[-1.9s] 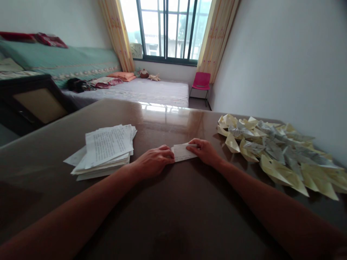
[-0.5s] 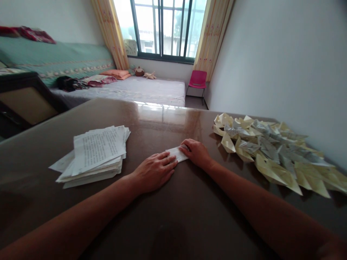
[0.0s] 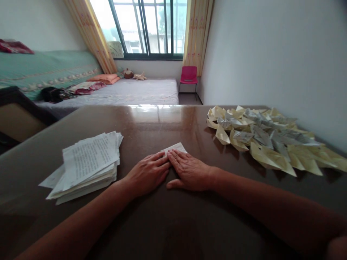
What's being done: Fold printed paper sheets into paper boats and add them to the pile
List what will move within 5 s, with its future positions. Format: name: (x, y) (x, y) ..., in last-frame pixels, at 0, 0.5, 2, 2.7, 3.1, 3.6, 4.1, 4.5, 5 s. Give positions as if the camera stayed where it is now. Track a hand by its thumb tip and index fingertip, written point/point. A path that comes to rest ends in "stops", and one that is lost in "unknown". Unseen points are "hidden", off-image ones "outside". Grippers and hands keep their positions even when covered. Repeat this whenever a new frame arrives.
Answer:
left hand: (168, 172)/(176, 164) (166, 171)/(166, 169) (168, 166)/(170, 164) (160, 171)/(169, 168) (161, 169)/(166, 168) (164, 170)/(171, 165) (165, 169)/(172, 165) (165, 170)/(172, 166) (165, 167)/(171, 163)
right hand: (167, 190)/(166, 155) (176, 170)/(182, 158) (177, 150)/(176, 139) (178, 158)/(184, 162) (179, 157)/(187, 160) (178, 157)/(186, 160) (177, 158)/(180, 154) (184, 170)/(180, 168) (183, 163)/(182, 164)

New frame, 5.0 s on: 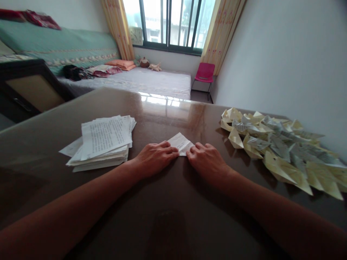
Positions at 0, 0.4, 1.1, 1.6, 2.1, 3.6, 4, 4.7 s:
folded white printed paper sheet: (181, 144) (180, 144) (181, 152) (182, 151) (182, 150) (182, 152) (182, 151) (175, 154)
left hand: (174, 158)/(180, 155) (170, 154)/(176, 151) (179, 166)/(181, 166) (176, 156)/(171, 157) (176, 155)/(170, 157) (176, 153)/(167, 158) (177, 154)/(171, 153) (179, 169)/(186, 162)
right hand: (193, 158)/(190, 158) (193, 149)/(192, 149) (190, 161)/(186, 159) (190, 161)/(187, 159) (188, 162)/(187, 157) (188, 154)/(182, 153) (187, 160)/(182, 159) (184, 156)/(179, 154)

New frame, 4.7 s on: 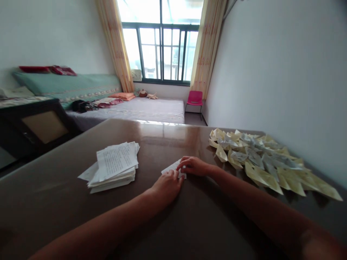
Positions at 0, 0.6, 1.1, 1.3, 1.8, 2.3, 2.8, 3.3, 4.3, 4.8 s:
folded white printed paper sheet: (174, 170) (174, 172) (178, 169) (178, 169) (178, 170) (176, 169) (174, 164) stops
left hand: (178, 184)/(183, 177) (175, 186)/(183, 177) (177, 182)/(186, 177) (177, 182)/(186, 177) (178, 181)/(185, 178) (179, 178)/(182, 176) (177, 177)/(180, 177) (169, 164)/(170, 154) (170, 163)/(173, 155) (169, 167)/(174, 163)
right hand: (182, 171)/(178, 170) (178, 166)/(173, 162) (182, 152)/(181, 153) (181, 156)/(186, 158) (183, 165)/(188, 160) (181, 167)/(180, 157) (179, 172)/(178, 170) (178, 162)/(178, 161) stops

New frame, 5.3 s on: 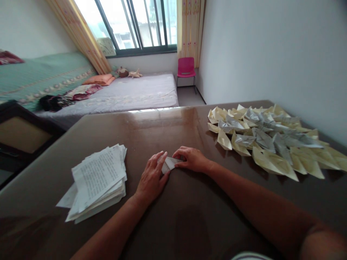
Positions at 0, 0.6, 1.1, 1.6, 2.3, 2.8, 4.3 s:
folded white printed paper sheet: (170, 164) (170, 166) (177, 171) (175, 170) (172, 169) stops
left hand: (168, 171)/(167, 154) (157, 166)/(158, 150) (166, 174)/(172, 166) (171, 179)/(172, 167) (172, 181)/(174, 171) (168, 179)/(171, 176) (173, 181)/(178, 171)
right hand: (176, 165)/(174, 159) (175, 154)/(176, 158) (178, 150)/(177, 151) (177, 159)/(171, 157) (179, 179)/(173, 167) (179, 176)/(174, 170) (183, 165)/(183, 163)

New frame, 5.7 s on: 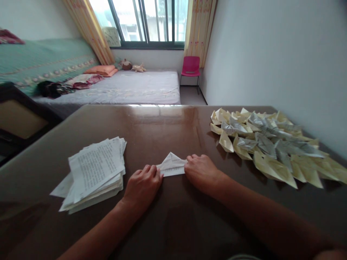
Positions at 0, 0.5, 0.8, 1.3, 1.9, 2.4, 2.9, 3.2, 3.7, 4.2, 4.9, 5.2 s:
folded white printed paper sheet: (172, 165) (173, 166) (173, 166) (173, 167) (172, 166) (170, 165) (165, 157) (168, 158) (171, 160) (173, 157) stops
left hand: (162, 174)/(159, 174) (162, 169)/(157, 173) (162, 169)/(157, 173) (162, 169)/(158, 173) (162, 169)/(158, 173) (165, 166)/(164, 156) (161, 160)/(159, 164) (163, 161)/(161, 165) (163, 168)/(168, 166) (161, 162)/(164, 161) (163, 163)/(169, 155) (167, 172)/(177, 163)
right hand: (186, 169)/(187, 171) (179, 167)/(181, 160) (180, 167)/(183, 162) (183, 167)/(179, 159) (184, 169)/(183, 167) (175, 161)/(167, 148) (173, 166)/(172, 161) (174, 164)/(174, 159) (180, 164)/(176, 163) (186, 160)/(183, 162) (187, 160)/(185, 158) (186, 160)/(183, 157)

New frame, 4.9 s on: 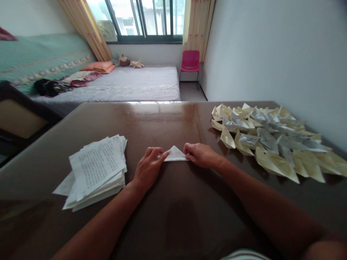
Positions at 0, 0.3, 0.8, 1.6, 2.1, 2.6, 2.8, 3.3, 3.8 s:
left hand: (164, 160)/(170, 152) (169, 169)/(178, 160) (166, 169)/(179, 160) (179, 160)/(179, 160) (180, 160)/(182, 156) (178, 158)/(179, 154) (177, 160)/(178, 159) (179, 154)/(179, 152) (177, 154)/(179, 146)
right hand: (188, 157)/(187, 154) (187, 157)/(184, 154) (198, 157)/(198, 159) (192, 162)/(188, 151) (188, 155)/(186, 154) (186, 153)/(185, 154) (186, 152)/(186, 151) stops

